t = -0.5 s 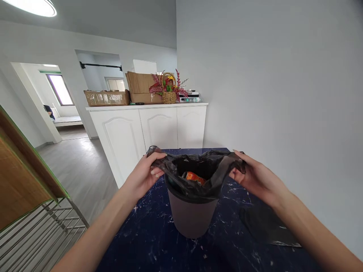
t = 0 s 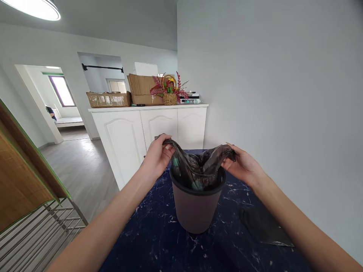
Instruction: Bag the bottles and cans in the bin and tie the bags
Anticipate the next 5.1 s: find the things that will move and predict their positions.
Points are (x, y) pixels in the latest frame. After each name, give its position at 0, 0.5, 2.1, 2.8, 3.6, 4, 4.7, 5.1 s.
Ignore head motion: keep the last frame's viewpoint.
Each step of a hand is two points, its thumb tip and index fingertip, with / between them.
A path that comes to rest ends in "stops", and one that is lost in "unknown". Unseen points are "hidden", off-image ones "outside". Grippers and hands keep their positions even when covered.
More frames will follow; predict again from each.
black trash bag: (197, 168) (197, 162) (110, 248) outside outside outside outside outside
left hand: (173, 136)/(165, 138) (168, 115)/(156, 120) unknown
right hand: (223, 143)/(228, 146) (232, 126)/(239, 129) (207, 223)/(202, 211) (210, 234)/(188, 252) outside/(146, 252) (201, 242)/(204, 212) (156, 257)/(146, 243) (148, 258)/(146, 243)

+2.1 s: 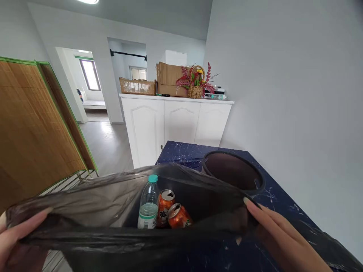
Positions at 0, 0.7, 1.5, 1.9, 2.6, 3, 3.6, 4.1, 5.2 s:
black trash bag: (147, 215) (163, 247) (165, 256) (171, 256) outside outside outside (188, 268) outside
right hand: (252, 213)/(241, 201) (260, 222)/(236, 233) outside/(180, 226) (240, 228)/(238, 203) (199, 231)/(186, 218) (188, 231)/(181, 218) (186, 253)/outside (217, 224)/(206, 235) (168, 267)/(156, 267)

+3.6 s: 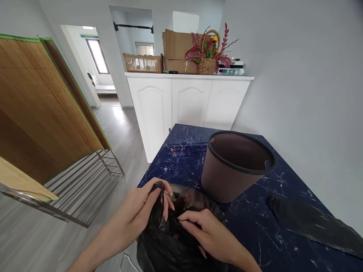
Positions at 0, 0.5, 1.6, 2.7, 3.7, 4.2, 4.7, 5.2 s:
black trash bag: (176, 236) (185, 229) (172, 235) (180, 223) (175, 218) (176, 211) (177, 220) (177, 222)
left hand: (164, 185)/(172, 202) (184, 214)/(185, 228) (171, 268)/(189, 217) (149, 180)/(143, 192) (172, 195)/(172, 206) (184, 210)/(188, 213) (187, 213)/(186, 216) (183, 197)/(178, 201)
right hand: (181, 218)/(175, 235) (214, 197)/(202, 206) (163, 226)/(153, 225) (210, 220)/(218, 190) (196, 186)/(191, 205) (174, 209)/(173, 197) unknown

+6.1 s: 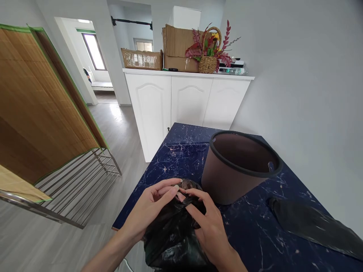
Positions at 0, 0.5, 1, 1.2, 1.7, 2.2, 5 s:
black trash bag: (177, 228) (173, 228) (174, 226) (174, 224) (174, 221) (173, 216) (277, 170)
left hand: (179, 187)/(184, 186) (184, 191)/(184, 186) (178, 188)/(177, 187) (175, 184)/(172, 184) (165, 179)/(161, 180) (156, 182)/(154, 178) (177, 187)/(172, 187)
right hand: (200, 211)/(178, 194) (195, 211)/(175, 201) (204, 212)/(194, 216) (204, 223)/(197, 229) (208, 238)/(204, 253) (204, 237)/(203, 228) (254, 213)/(251, 196)

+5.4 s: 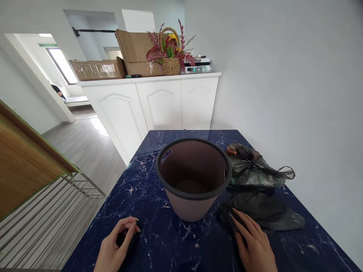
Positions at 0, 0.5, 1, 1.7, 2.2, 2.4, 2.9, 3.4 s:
black trash bag: (261, 212) (234, 237) outside hidden hidden outside hidden hidden
left hand: (137, 225)/(137, 222) (136, 232)/(138, 228) outside/(147, 267) outside outside outside unknown
right hand: (234, 229)/(228, 213) (222, 256)/(213, 243) outside/(200, 258) outside/(203, 251) outside/(166, 248) (167, 258)/(158, 244) outside unknown

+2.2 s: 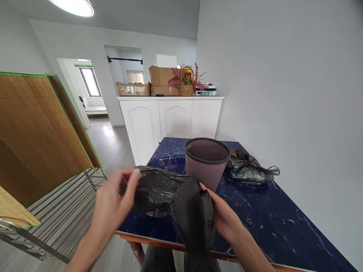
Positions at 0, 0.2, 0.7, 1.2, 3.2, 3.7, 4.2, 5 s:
black trash bag: (179, 202) (172, 200) (159, 209) (153, 239) hidden (217, 170) (207, 166) (211, 158)
left hand: (138, 172)/(139, 175) (176, 216)/(172, 232) (123, 190)/(129, 203) (142, 198)/(142, 205) unknown
right hand: (202, 184)/(193, 184) (194, 186)/(186, 187) (204, 210)/(205, 211) (166, 218)/(171, 229) unknown

